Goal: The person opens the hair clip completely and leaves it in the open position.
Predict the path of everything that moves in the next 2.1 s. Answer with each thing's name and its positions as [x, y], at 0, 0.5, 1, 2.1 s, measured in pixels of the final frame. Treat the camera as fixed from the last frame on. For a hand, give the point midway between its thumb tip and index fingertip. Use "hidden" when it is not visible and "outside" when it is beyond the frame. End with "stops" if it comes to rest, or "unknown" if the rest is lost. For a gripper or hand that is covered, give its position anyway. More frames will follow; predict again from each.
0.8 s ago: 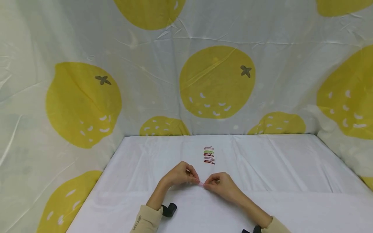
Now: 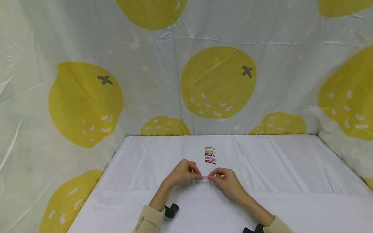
pink hair clip: [205, 177] [207, 176] [207, 175] [211, 166]
left hand: [198, 179] [199, 178] [200, 176] [203, 167]
right hand: [204, 178] [206, 178] [207, 176] [212, 170]

